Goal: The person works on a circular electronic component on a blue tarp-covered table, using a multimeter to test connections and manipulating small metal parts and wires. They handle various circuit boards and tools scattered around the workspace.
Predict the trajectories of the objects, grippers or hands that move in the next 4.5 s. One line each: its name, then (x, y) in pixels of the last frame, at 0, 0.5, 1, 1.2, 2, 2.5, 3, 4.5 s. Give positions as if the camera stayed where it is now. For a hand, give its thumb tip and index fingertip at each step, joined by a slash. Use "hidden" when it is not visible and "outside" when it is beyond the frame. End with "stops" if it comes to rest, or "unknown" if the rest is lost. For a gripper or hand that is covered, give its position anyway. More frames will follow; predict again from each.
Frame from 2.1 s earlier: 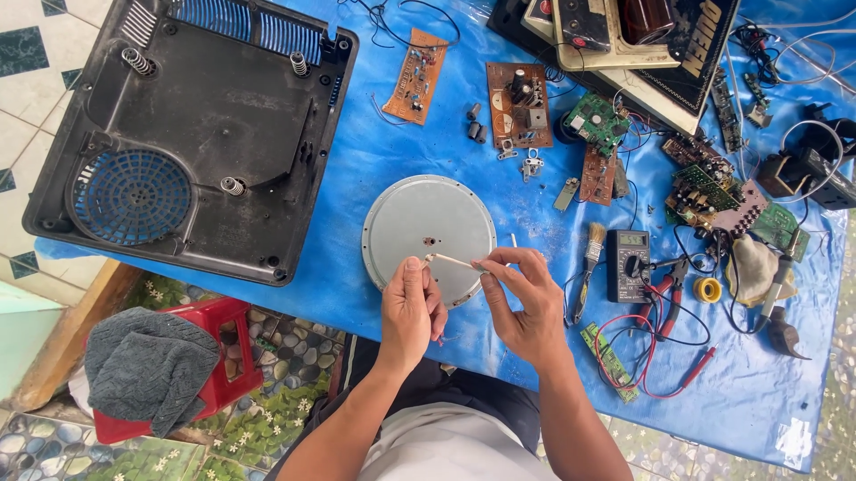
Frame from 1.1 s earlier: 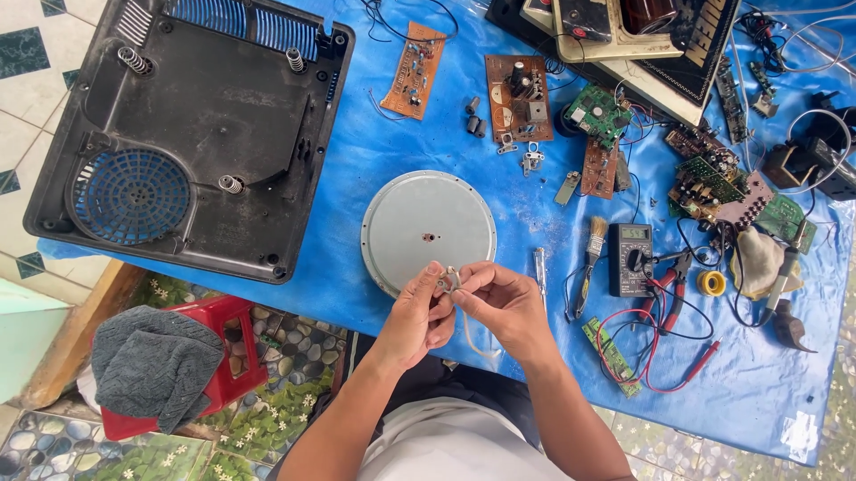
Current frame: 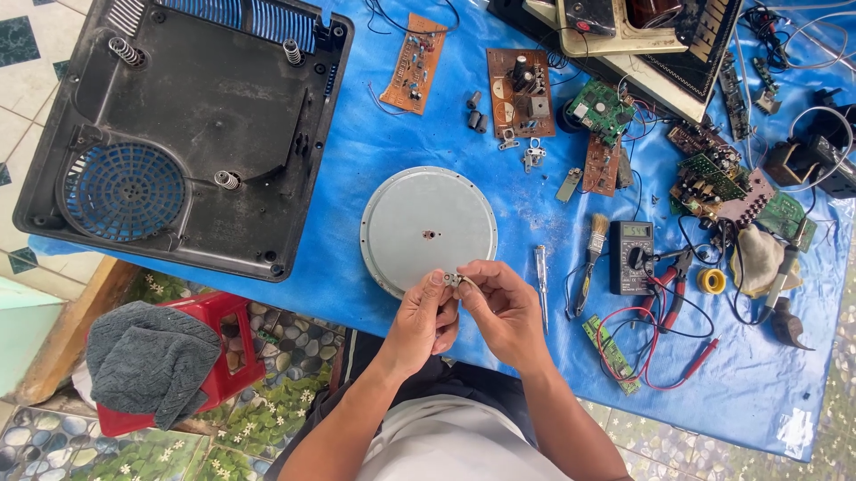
white sleeved wire with metal terminal: (475, 290) (475, 285) (471, 292) (475, 301) (460, 297) (460, 299) (475, 314) (461, 312)
left hand: (438, 271)/(446, 305) (431, 277)/(445, 289) (431, 281)/(442, 294) (424, 279)/(439, 299) (417, 278)/(439, 312) (413, 280)/(441, 309) (417, 286)/(445, 315) (413, 295)/(443, 319)
right hand: (462, 286)/(459, 268) (458, 283)/(457, 270) (452, 287)/(451, 273) (448, 285)/(444, 283) (445, 289)/(448, 291) (448, 290)/(449, 295) (443, 300)/(449, 300) (439, 311)/(444, 293)

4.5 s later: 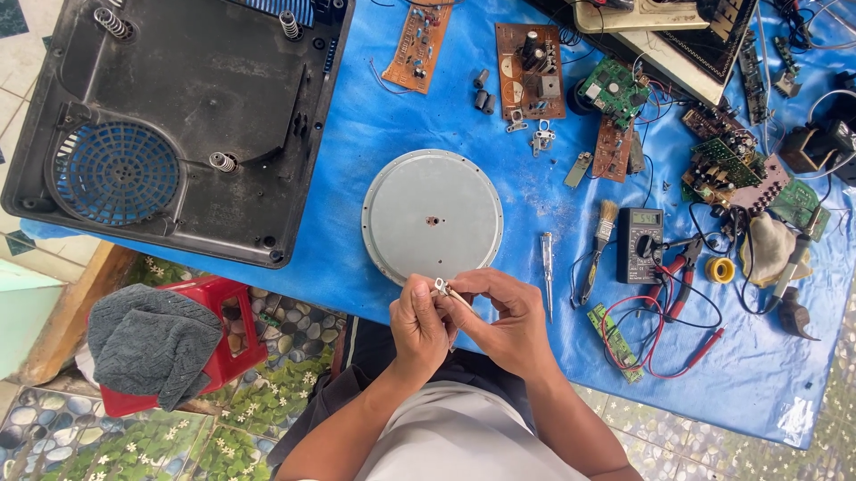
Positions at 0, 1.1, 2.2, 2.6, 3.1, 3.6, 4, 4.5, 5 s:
white sleeved wire with metal terminal: (464, 303) (464, 305) (462, 254) (481, 238) (469, 240) (465, 236) (462, 241) (462, 253) (467, 257)
left hand: (416, 285)/(446, 310) (419, 293)/(446, 314) (400, 271)/(424, 278) (330, 265)/(353, 259) (374, 254)/(365, 224) (418, 253)/(415, 216) (421, 255)/(426, 219) stops
right hand: (442, 302)/(447, 284) (443, 306)/(447, 291) (453, 258)/(450, 243) (448, 215)/(442, 215) (438, 222)/(430, 219) (437, 225)/(431, 219) (435, 228)/(428, 220) (436, 243)/(438, 224) (445, 252)/(446, 225)

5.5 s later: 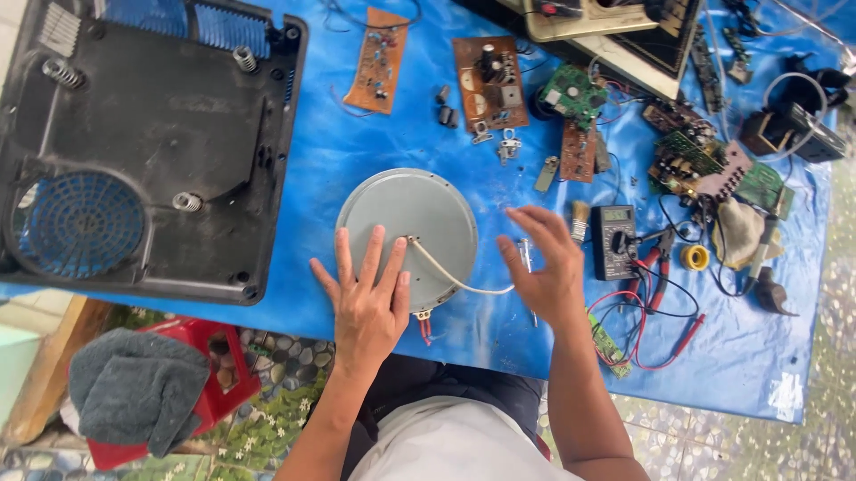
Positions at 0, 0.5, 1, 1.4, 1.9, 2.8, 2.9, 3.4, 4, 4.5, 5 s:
right hand: (500, 238)/(506, 212) (544, 191)/(548, 175) (523, 171)/(526, 163) (554, 170)/(551, 157) (572, 166)/(574, 155) (576, 167)/(599, 140) (574, 164)/(587, 145) (533, 173)/(537, 160) (532, 173)/(534, 164) (526, 165)/(530, 153) (522, 162)/(526, 154)

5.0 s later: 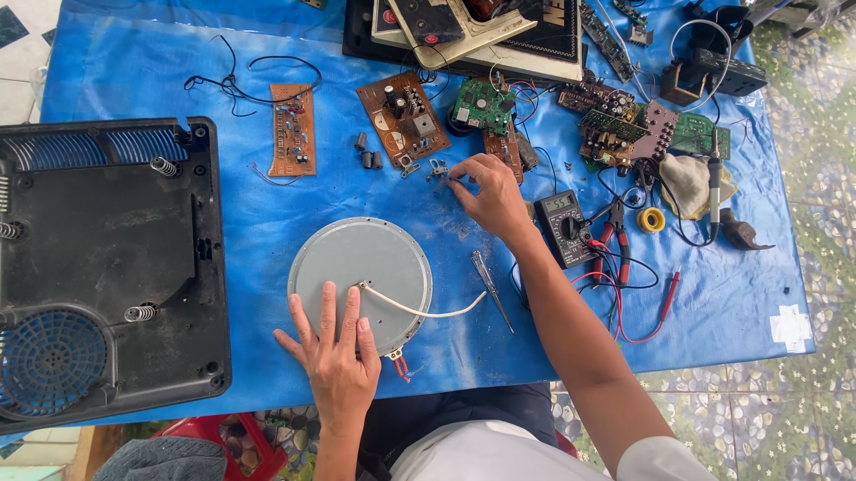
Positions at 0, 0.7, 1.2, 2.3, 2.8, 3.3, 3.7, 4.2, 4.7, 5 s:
shiny metal bracket with ring hole: (440, 171) (451, 161) (459, 154) (453, 150) stops
right hand: (451, 184)/(451, 175) (463, 155)/(464, 154) (469, 154)/(472, 154) (474, 164)/(467, 153) (464, 192)/(461, 183) (497, 177)/(494, 172) (461, 189)/(459, 184) (458, 176)/(454, 169) (451, 196)/(440, 186) (455, 189)/(446, 176)

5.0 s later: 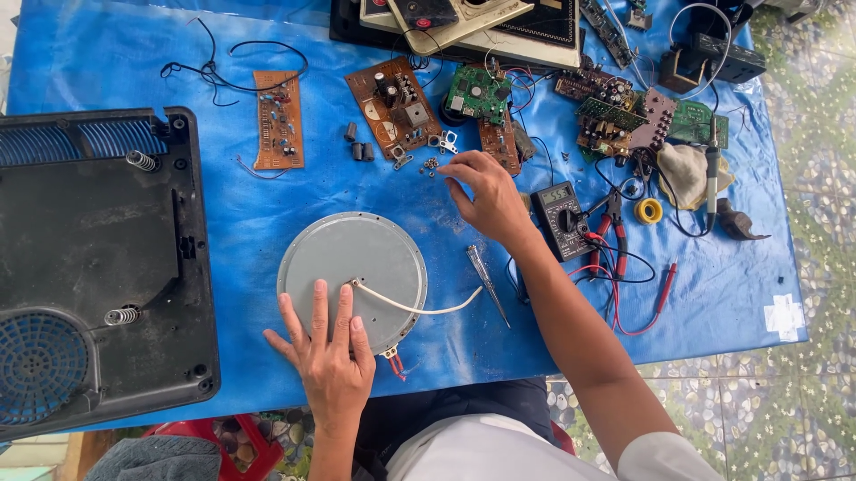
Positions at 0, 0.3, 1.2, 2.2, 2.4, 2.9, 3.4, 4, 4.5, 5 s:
narrow brown circuit board: (499, 146) (499, 146) (499, 146) (520, 128) (524, 125) (536, 134) (538, 132) (538, 129) (542, 135) (542, 135)
small grey-green strip board: (498, 188) (498, 188) (498, 188) (499, 180) (513, 163) (513, 163) (522, 150) (508, 170) stops
dark rubber cap: (357, 151) (357, 151) (358, 153) (307, 148) stops
dark rubber cap: (368, 151) (368, 151) (363, 157) (369, 172) stops
right hand: (448, 182)/(439, 168) (421, 166)/(413, 147) (357, 153)/(345, 116) (507, 151)/(490, 134) (517, 145)/(506, 125) (544, 153)/(531, 139) (529, 162)/(534, 138) (521, 156)/(520, 143) (452, 171)/(450, 151) (445, 167)/(441, 151)

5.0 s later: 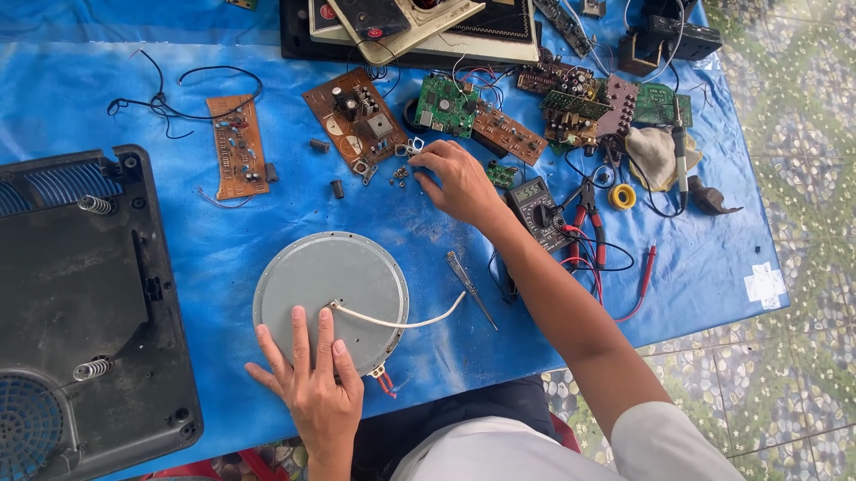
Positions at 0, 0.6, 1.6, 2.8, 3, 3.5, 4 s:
right hand: (416, 175)/(410, 160) (408, 176)/(402, 163) (404, 176)/(398, 164) (404, 190)/(401, 182) (405, 188)/(401, 181) (401, 199)/(398, 192) (391, 187)/(375, 173)

